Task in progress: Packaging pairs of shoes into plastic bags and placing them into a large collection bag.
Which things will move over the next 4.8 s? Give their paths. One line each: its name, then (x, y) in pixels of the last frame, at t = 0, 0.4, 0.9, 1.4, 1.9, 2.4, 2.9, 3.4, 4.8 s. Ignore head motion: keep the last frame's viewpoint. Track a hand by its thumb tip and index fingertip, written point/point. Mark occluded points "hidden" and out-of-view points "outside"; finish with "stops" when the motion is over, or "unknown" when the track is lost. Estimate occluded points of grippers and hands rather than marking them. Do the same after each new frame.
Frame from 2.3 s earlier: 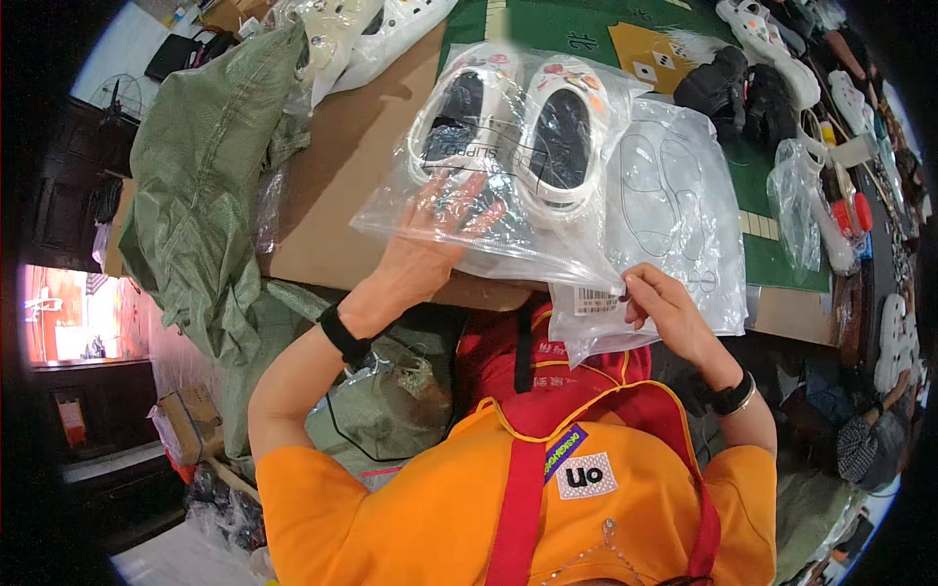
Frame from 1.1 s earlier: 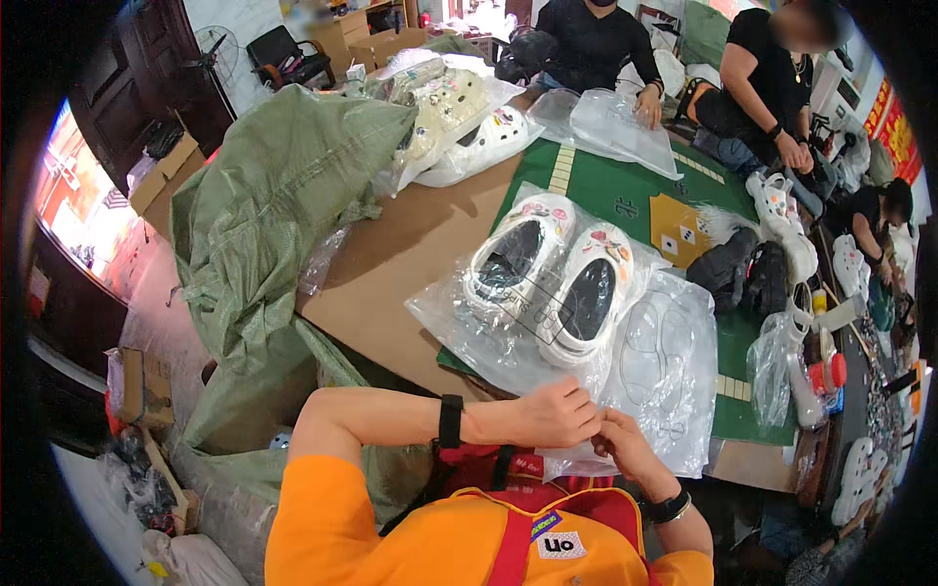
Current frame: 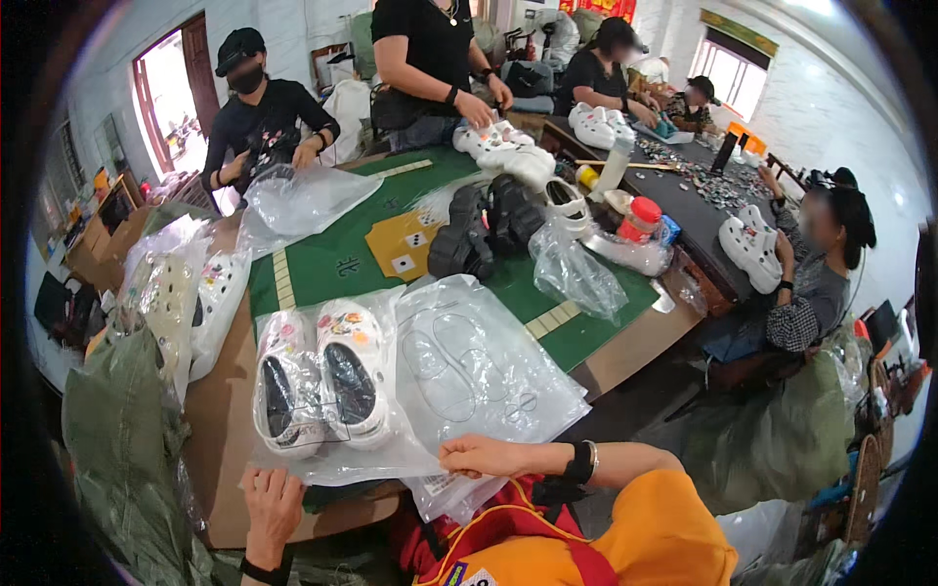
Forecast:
bagged pair of white clogs: (325, 387) (313, 384) (194, 478) hidden outside outside outside outside hidden
clear printed plastic shoe bag: (476, 366) (476, 366) (476, 366) (476, 366) (476, 366) (476, 366) (476, 366) (476, 366) (401, 377)
left hand: (306, 489)/(298, 481) (305, 444)/(316, 420) (128, 348)/(120, 323) unknown
right hand: (442, 464)/(451, 474) (436, 414)/(429, 392) (332, 360)/(321, 334) outside outside outside outside (375, 479)/(337, 478) (518, 446)/(486, 413)

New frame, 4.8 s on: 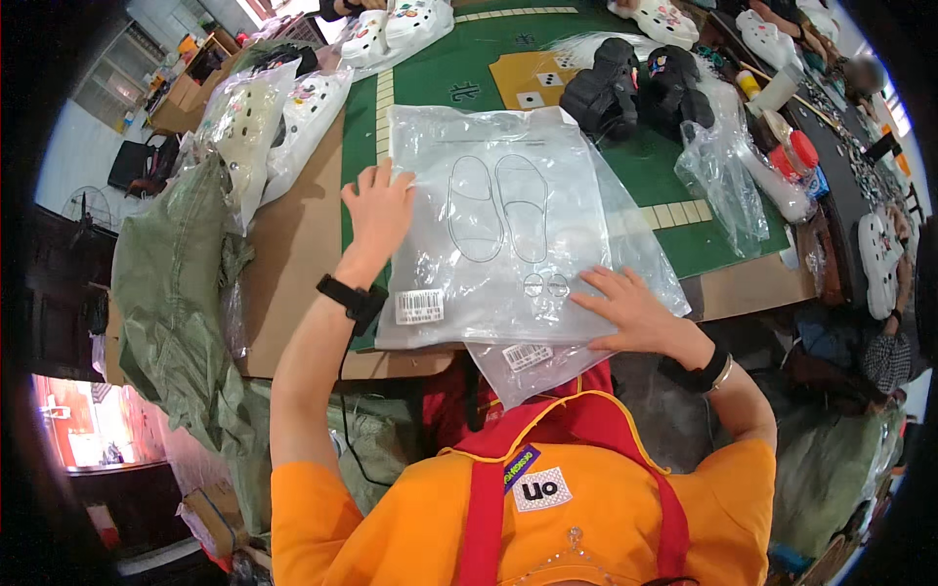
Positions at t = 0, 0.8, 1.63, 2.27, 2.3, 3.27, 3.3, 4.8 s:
pair of black clogs with charms: (636, 91) (636, 91) (633, 98) (631, 94) (631, 93) (533, 71) (516, 82) (412, 202)
left hand: (412, 192)/(410, 180) (473, 291)/(481, 259) (469, 305)/(473, 269) (471, 305)/(474, 267) (472, 305)/(475, 266) (466, 233)/(457, 192) (460, 202)/(448, 165) (395, 261)/(377, 204)
right hand: (596, 344)/(576, 296) (615, 149)/(626, 116) (680, 99)/(684, 90) (641, 133)/(653, 116) (635, 132)/(648, 115) (590, 105)/(597, 78) (571, 114)/(575, 84) (517, 245)/(507, 216)

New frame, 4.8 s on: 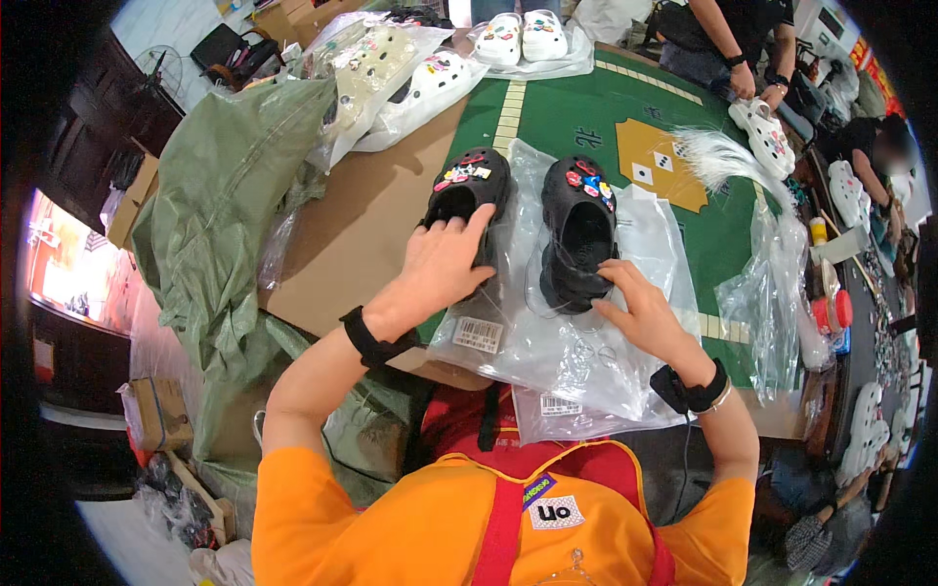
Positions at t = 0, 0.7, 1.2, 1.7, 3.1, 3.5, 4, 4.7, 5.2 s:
pair of black clogs with charms: (525, 223) (544, 230) (547, 230) (550, 227) (390, 237) (392, 236) (399, 236) (397, 239) (347, 207)
clear printed plastic shoe bag: (539, 300) (539, 300) (539, 300) (539, 300) (536, 264) (556, 263) (579, 253) (558, 210) (547, 202)
left hand: (481, 268)/(489, 207) (546, 241)/(530, 201) (557, 241)/(501, 229) (558, 231)/(521, 225) (390, 249)/(374, 241) (390, 252)/(376, 243) (391, 255)/(376, 236) (390, 251)/(377, 233) (308, 250)/(307, 213)
right hand: (601, 305)/(604, 275) (602, 354)/(616, 315) (583, 423)/(572, 389) (580, 415)/(574, 385) (617, 378)/(603, 370) (630, 388)/(625, 360) (670, 348)/(697, 294) (621, 298)/(636, 247) (608, 271)/(615, 226)

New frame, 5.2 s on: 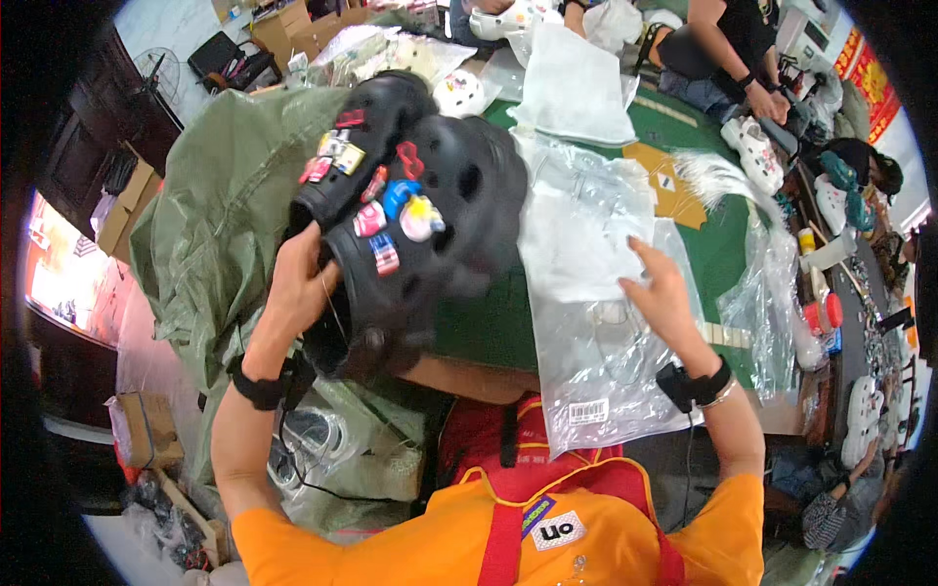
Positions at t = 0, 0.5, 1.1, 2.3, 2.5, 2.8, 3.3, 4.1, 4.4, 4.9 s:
pair of black clogs with charms: (403, 212) (547, 340) (511, 289) (516, 305) (518, 303) (542, 280) (612, 182) (602, 188) (600, 187) (605, 174)
clear printed plastic shoe bag: (583, 217) (572, 210) (583, 202) (572, 224) (570, 225) (569, 212) (586, 242) (576, 233) (589, 221) (602, 160)
left hand: (349, 257)/(348, 219) (522, 354)/(534, 315) (497, 291)/(470, 278) (458, 251)/(465, 228) (463, 245)/(460, 237) (464, 196)/(453, 193) (500, 143)/(500, 126) (497, 133)/(498, 133) (495, 135)/(486, 142) (488, 37)/(484, 43)
right hand: (628, 281)/(634, 240) (639, 298)/(643, 249) (605, 315)/(589, 267) (591, 363)/(602, 337) (590, 358)/(599, 338) (662, 283)/(661, 284) (713, 188)/(702, 188) (691, 179)/(691, 195) (697, 173)/(696, 182) (723, 127)/(726, 139)

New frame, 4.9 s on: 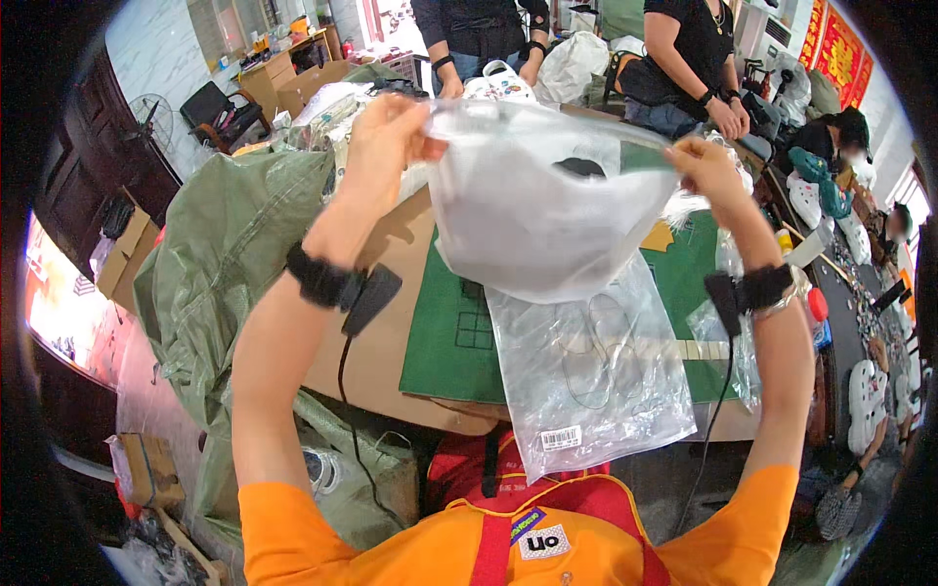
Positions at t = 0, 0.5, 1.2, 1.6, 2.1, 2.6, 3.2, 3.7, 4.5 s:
pair of black clogs with charms: (545, 217) (543, 204) (521, 283) (525, 277) (532, 278) (536, 274) (535, 271) (540, 278) (528, 282)
clear printed plastic shoe bag: (545, 202) (547, 215) (511, 302) (514, 297) (522, 301) (521, 300) (523, 300) (533, 304) (516, 304)
left hand: (423, 104)/(422, 109) (425, 201)/(419, 197) (508, 367)/(529, 353) (539, 398)/(549, 385) (538, 337)/(534, 302) (500, 328)/(518, 287) (552, 352)/(577, 341) (537, 436)/(556, 431) (588, 407)/(584, 401)
right hand: (666, 149)/(670, 161) (673, 237)/(675, 234) (604, 376)/(607, 347) (598, 381)/(602, 364) (587, 403)/(590, 385) (592, 407)/(601, 391) (603, 404)/(603, 398) (605, 405)/(603, 398) (617, 397)/(624, 386)

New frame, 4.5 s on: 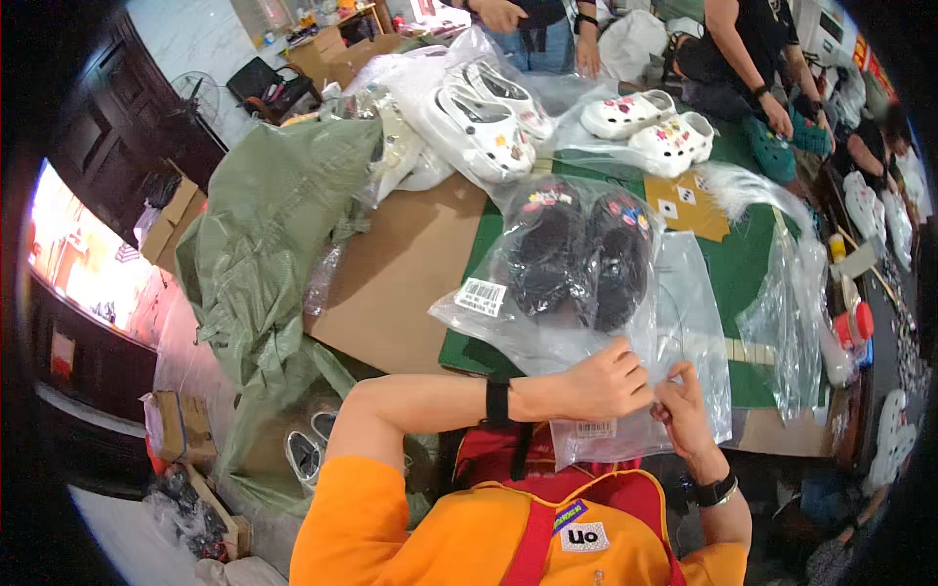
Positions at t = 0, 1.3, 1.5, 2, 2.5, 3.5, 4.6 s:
pair of black clogs with charms: (579, 256) (349, 258) (234, 339) (251, 376) (348, 395) (359, 401) (359, 401)
clear printed plastic shoe bag: (564, 278) (348, 268) (235, 349) (250, 379) (358, 406) stops
bagged pair of white clogs: (476, 117) (476, 117) (476, 117) (476, 117) (476, 117) (476, 117) (414, 184)
green woven collection sack: (300, 439) (300, 439) (300, 439) (324, 470) (317, 460) (350, 438) (350, 438)
left hand: (628, 394)/(625, 387) (153, 152)/(171, 115) (76, 299)/(88, 253) (181, 398)/(183, 385) (349, 440)/(351, 432) (377, 203)/(377, 193) (291, 82)/(311, 91)
right hand: (658, 387)/(667, 376) (526, 426)/(517, 414) (420, 453)/(406, 431) (447, 459)/(441, 452) (465, 452)/(467, 447) (487, 399)/(475, 388) (512, 380)/(495, 355)

